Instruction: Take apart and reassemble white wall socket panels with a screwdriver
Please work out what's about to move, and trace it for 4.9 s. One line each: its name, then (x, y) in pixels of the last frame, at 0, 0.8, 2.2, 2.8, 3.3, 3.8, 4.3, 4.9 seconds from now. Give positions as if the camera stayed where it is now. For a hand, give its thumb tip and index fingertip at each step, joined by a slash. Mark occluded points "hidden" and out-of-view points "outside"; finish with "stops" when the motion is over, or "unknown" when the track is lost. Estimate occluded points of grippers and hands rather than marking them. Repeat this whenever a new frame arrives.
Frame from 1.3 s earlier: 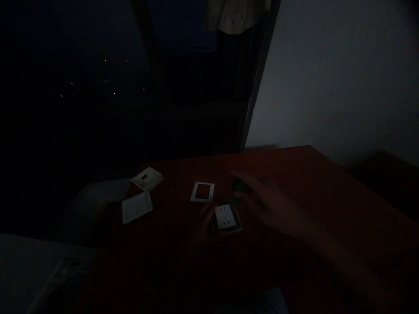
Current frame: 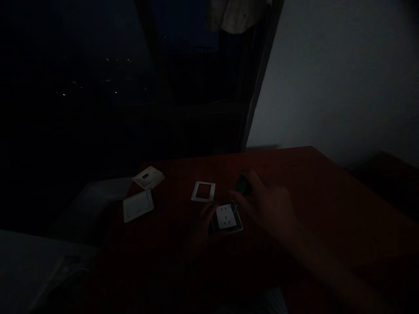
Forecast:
green-handled screwdriver: (240, 189) (246, 189) (243, 214) stops
right hand: (233, 191)/(240, 179) (242, 193)/(239, 175) (258, 217)/(254, 214) (257, 219)/(251, 214) stops

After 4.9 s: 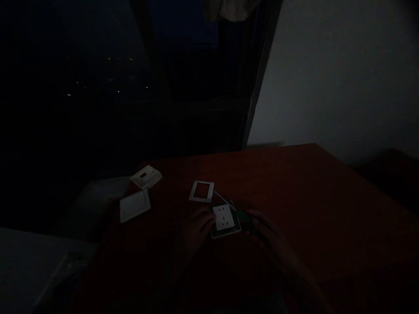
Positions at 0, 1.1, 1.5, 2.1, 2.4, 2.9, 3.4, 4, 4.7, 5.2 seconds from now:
green-handled screwdriver: (239, 214) (246, 213) (238, 203) (233, 200) (228, 202) (231, 201) (233, 201) (230, 201) (216, 204) (218, 198)
left hand: (212, 219)/(217, 219) (210, 219)/(212, 208) (222, 235)/(216, 206) stops
right hand: (255, 220)/(250, 213) (260, 214)/(260, 200) (240, 193)/(242, 181) (231, 193)/(235, 184) (226, 198)/(228, 190) (229, 196)/(231, 186) (232, 197)/(234, 188) (227, 200)/(230, 190) (216, 207)/(208, 195) (215, 202)/(210, 190)

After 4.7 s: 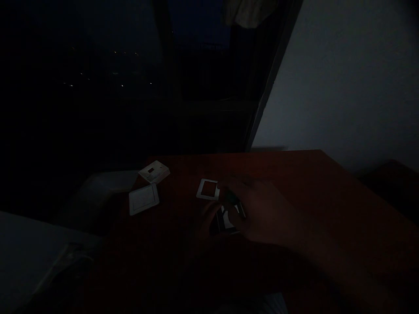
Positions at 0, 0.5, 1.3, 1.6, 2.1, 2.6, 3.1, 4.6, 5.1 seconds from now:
right hand: (228, 205)/(220, 193) (227, 199)/(221, 188) (225, 202)/(213, 181) (226, 200)/(219, 179) (232, 202)/(218, 177) (229, 196)/(222, 178) (228, 196)/(224, 177) (231, 199)/(220, 181) (230, 193)/(225, 171)

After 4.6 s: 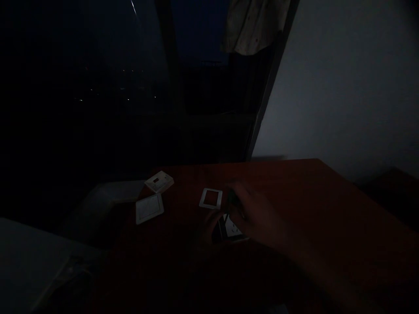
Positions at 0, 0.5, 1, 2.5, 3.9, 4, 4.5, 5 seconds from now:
right hand: (233, 207)/(222, 189) (232, 201)/(227, 180) (234, 201)/(229, 179) (225, 202)/(218, 185) (227, 205)/(221, 195) (229, 207)/(218, 199) stops

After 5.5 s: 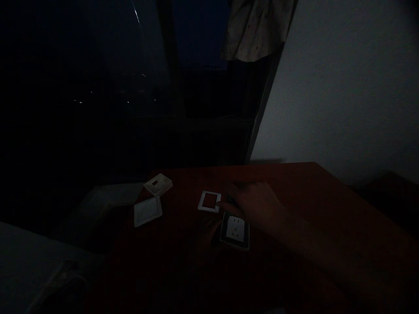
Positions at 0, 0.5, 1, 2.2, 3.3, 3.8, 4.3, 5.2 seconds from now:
green-handled screwdriver: (229, 202) (230, 209) (250, 196) (251, 220) (256, 218) (256, 223) (252, 225) (248, 222)
white five-hole wall socket: (235, 230) (230, 231) (228, 224) stops
white square socket cover frame: (209, 201) (209, 201) (209, 201) (209, 201) (226, 210) (232, 222) stops
left hand: (227, 244)/(227, 219) (231, 251)/(225, 216) (226, 242)/(220, 213) (191, 221)/(189, 208) (222, 227)/(225, 224) (231, 241)/(234, 238) (229, 243)/(225, 214) (227, 239)/(222, 210)
right hand: (223, 204)/(228, 195) (226, 217)/(222, 206) (265, 200)/(258, 195) (250, 227)/(248, 225) (250, 223)/(249, 230) (247, 229)/(246, 229) (247, 230)/(246, 235) (244, 227)/(240, 226)

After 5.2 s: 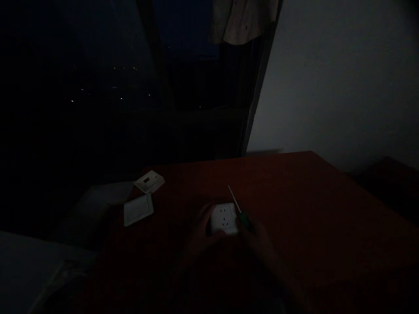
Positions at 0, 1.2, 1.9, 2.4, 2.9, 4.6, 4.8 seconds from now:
green-handled screwdriver: (242, 215) (285, 191) (278, 195) (238, 212) (237, 215) (246, 214) (246, 214)
white five-hole wall socket: (225, 219) (266, 193) stops
white square socket cover frame: (225, 219) (266, 192) stops
off-white socket mounting box: (149, 182) (149, 182) (149, 182) (149, 182) (154, 181) (224, 218) (224, 218)
left hand: (222, 233)/(216, 205) (267, 208)/(259, 182) (250, 208)/(243, 183) (168, 185)/(163, 177) (163, 183)/(160, 173) unknown
right hand: (239, 220)/(235, 219) (277, 194)/(276, 199) (269, 198)/(268, 197) (232, 218)/(230, 219) (232, 222)/(230, 222) (242, 223)/(240, 221) (242, 223)/(240, 222)

